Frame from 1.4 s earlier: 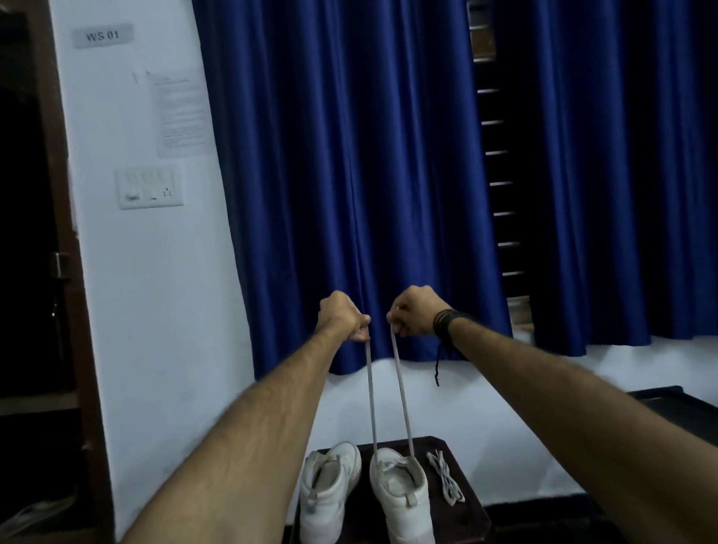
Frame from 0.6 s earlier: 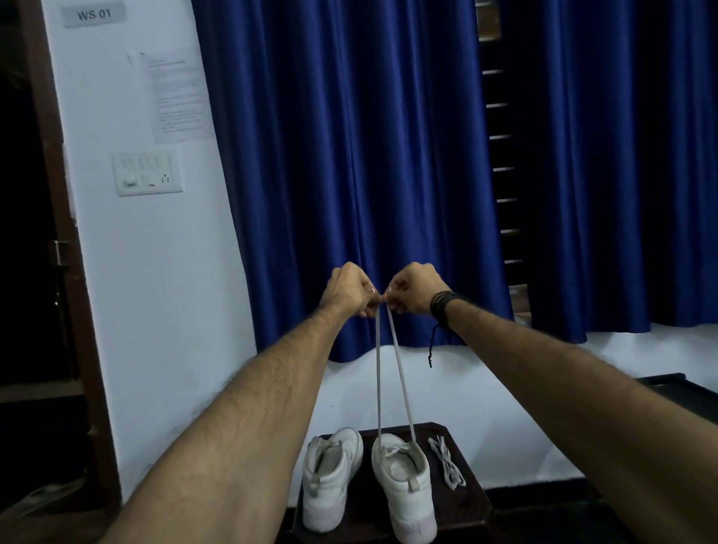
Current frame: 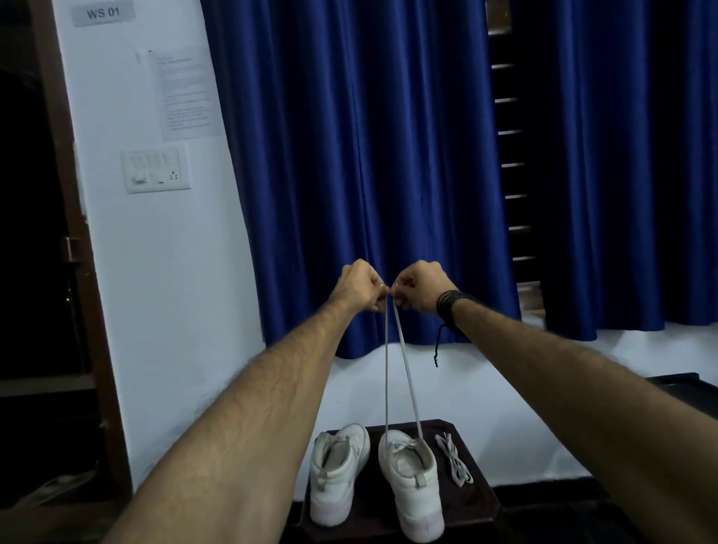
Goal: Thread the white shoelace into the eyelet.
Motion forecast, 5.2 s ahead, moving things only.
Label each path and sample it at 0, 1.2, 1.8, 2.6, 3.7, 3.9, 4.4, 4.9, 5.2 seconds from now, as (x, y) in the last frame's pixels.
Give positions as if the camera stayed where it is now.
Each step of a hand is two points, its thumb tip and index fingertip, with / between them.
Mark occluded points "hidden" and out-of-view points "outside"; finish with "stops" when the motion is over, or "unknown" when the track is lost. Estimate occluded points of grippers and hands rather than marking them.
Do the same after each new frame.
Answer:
white sneaker: (412, 485) (412, 485) (412, 485) (412, 485) (406, 484) (396, 478) (404, 487) stops
white shoelace: (405, 368) (417, 381) (364, 401) (381, 467) (397, 475) (389, 458) (403, 458) (401, 479) (410, 480)
left hand: (382, 290)/(381, 299) (393, 330)/(394, 326) (331, 337)/(337, 342) (379, 441)/(379, 448) (389, 444)/(379, 448) (380, 430)/(379, 437) (391, 425)/(387, 438) (378, 446)/(378, 451) (385, 451)/(382, 448)
right hand: (394, 290)/(396, 298) (399, 314)/(393, 316) (394, 442)/(403, 453) (424, 436)/(412, 443) (424, 443)/(421, 449) (425, 429)/(422, 439) (419, 416)/(418, 421) (428, 448)/(430, 454) (433, 442)/(433, 447)

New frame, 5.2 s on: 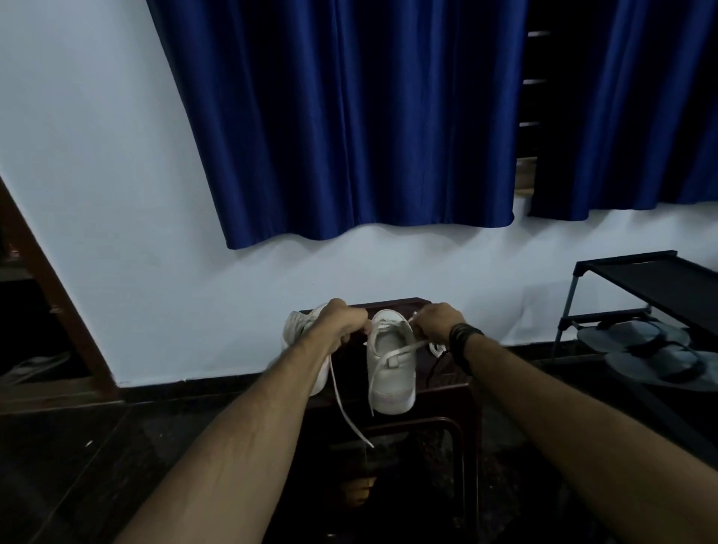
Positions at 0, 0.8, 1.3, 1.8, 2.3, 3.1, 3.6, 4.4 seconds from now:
white shoelace: (390, 353) (384, 327) (384, 328) (382, 322) (393, 268) (398, 229) (395, 228) (402, 333)
left hand: (365, 328)/(361, 325) (376, 324)/(365, 335) (378, 328)/(359, 331) (383, 316)/(357, 328) (348, 197)/(336, 199) (374, 121)/(366, 128) (376, 114)/(377, 122) (369, 325)/(350, 315)
right hand: (416, 318)/(415, 323) (393, 325)/(404, 331) (392, 325)/(410, 330) (391, 312)/(405, 325) (397, 196)/(392, 213) (398, 113)/(393, 81) (399, 90)/(401, 40) (397, 329)/(418, 327)

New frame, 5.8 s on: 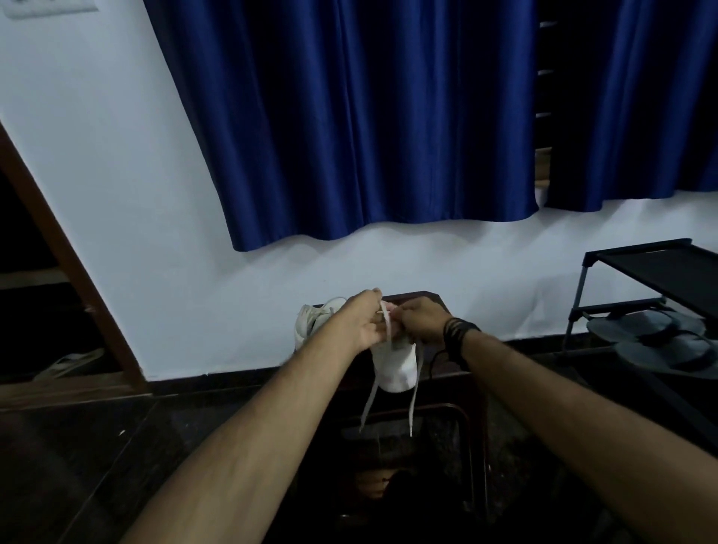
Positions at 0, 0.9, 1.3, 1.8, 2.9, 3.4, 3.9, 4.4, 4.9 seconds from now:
white shoelace: (388, 326) (395, 262) (388, 277) (380, 280) (385, 326) (384, 324) (383, 322) (382, 321) (389, 320)
left hand: (376, 291)/(394, 310) (396, 246)/(410, 264) (395, 233)/(399, 252) (391, 234)/(393, 241) (386, 325)/(381, 333) (378, 326)/(370, 326) (373, 333)/(376, 331) (373, 331)/(376, 330) (375, 325)/(385, 323)
right hand: (394, 312)/(392, 329) (418, 222)/(410, 242) (416, 273)/(405, 287) (388, 264)/(368, 278) (401, 317)/(389, 323) (381, 329)/(388, 334) (385, 324)/(383, 327) (396, 331)/(405, 319) (386, 325)/(396, 329)

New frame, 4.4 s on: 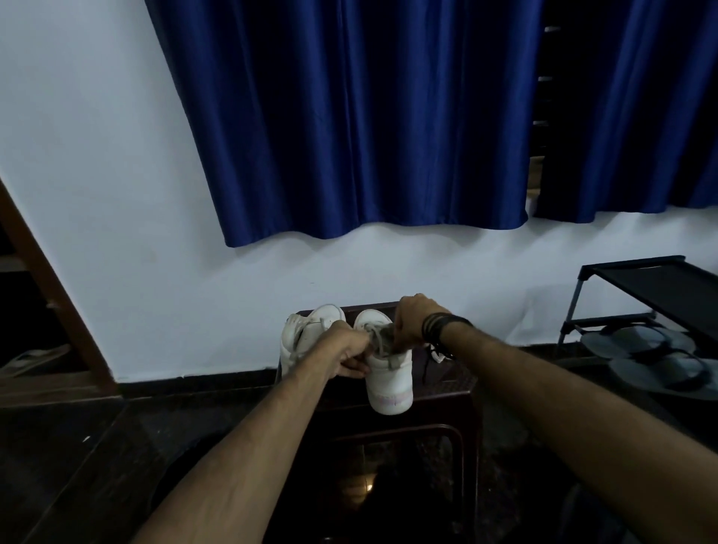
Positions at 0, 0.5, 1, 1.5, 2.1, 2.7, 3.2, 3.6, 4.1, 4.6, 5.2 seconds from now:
white sneaker: (386, 366) (389, 370) (390, 370) (386, 362) (375, 348) (376, 352) (380, 357) stops
white sneaker: (304, 339) (304, 339) (304, 339) (304, 339) (319, 338) (324, 356) (331, 351) (321, 370) stops
white shoelace: (377, 335) (385, 335) (393, 334) (378, 325) (378, 325) (371, 326) (378, 329) stops
white shoelace: (436, 353) (436, 353) (436, 353) (436, 353) (436, 353) (433, 342) (432, 335) (436, 333) (366, 299) (350, 285) (290, 227)
left hand: (367, 346)/(370, 346) (370, 341)/(379, 338) (367, 340)/(376, 331) (376, 334)/(375, 363) (329, 335)/(323, 326) (309, 352)/(299, 347) (316, 344)/(302, 324) (352, 320)/(340, 284) (370, 256)/(372, 267) (320, 264)/(307, 249) (204, 233)/(219, 232)
right hand: (392, 348)/(401, 333) (382, 341)/(391, 344) (391, 346)/(398, 347) (374, 355)/(381, 343) (376, 368)/(376, 338) (381, 322)/(387, 324) (444, 362)/(434, 358) (432, 303)/(434, 308) (393, 273)/(384, 255) (370, 216)/(364, 202) (396, 217)/(399, 242)

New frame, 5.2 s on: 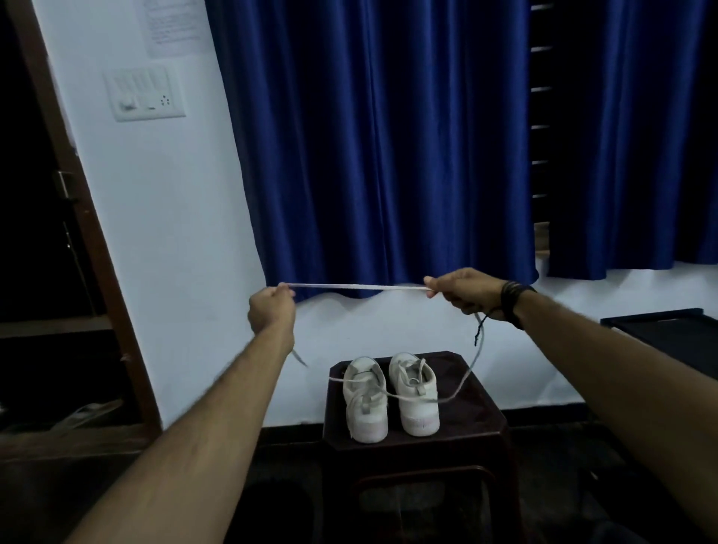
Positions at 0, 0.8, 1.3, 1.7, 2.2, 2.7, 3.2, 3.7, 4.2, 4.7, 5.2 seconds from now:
white sneaker: (366, 400) (366, 400) (366, 400) (366, 400) (366, 400) (368, 391) (370, 390) (366, 376) (368, 379) (368, 383) (370, 389)
white shoelace: (359, 287) (362, 281) (394, 320) (376, 284) (373, 325) (389, 377) (371, 379) (377, 379) (377, 374) (360, 357) (376, 377)
left hand: (284, 293)/(295, 292) (270, 294)/(282, 293) (394, 273)/(403, 299) (306, 275)/(320, 292) (321, 299)/(324, 316) (358, 359)/(338, 357) (347, 372)/(345, 371) (362, 390)/(358, 368) (358, 390)/(360, 369) (355, 384)/(357, 369) (354, 380)/(354, 372)
right hand: (424, 278)/(427, 298) (454, 271)/(451, 289) (399, 262)/(398, 279) (439, 284)/(437, 299) (440, 289)/(429, 284) (398, 321)/(395, 333) (357, 346)/(356, 349) (364, 347)/(363, 347) (364, 350)/(357, 352) (361, 348)/(362, 354) (362, 360)/(353, 364)

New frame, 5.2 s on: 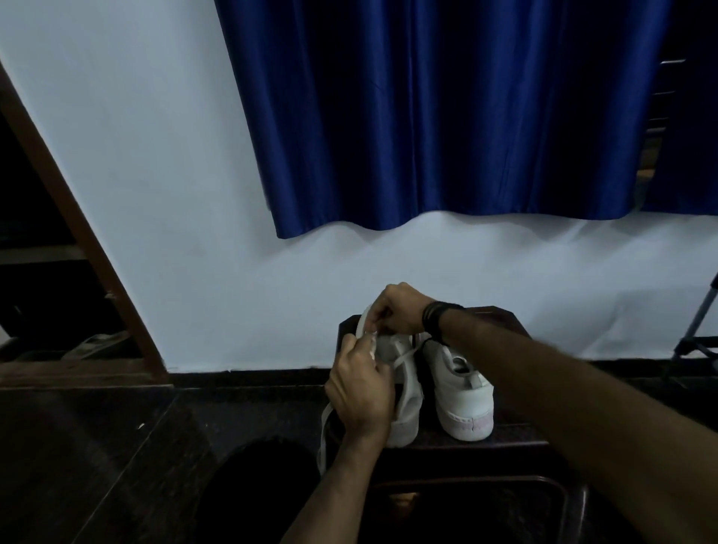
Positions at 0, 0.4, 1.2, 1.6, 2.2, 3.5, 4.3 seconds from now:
white shoelace: (405, 353) (397, 356) (390, 349) (387, 347) (374, 338) (383, 336) (382, 339)
left hand: (372, 355)/(373, 343) (366, 339)/(368, 344) (372, 341)/(381, 337) (372, 335)/(379, 337) (360, 339)/(373, 339) (379, 335)/(385, 320) (368, 339)/(374, 337)
right hand: (384, 324)/(370, 328) (387, 332)/(374, 333) (388, 325)/(378, 320) (377, 319)/(378, 315) (375, 326)/(389, 326) (384, 328)/(391, 320) (403, 345)/(396, 319)

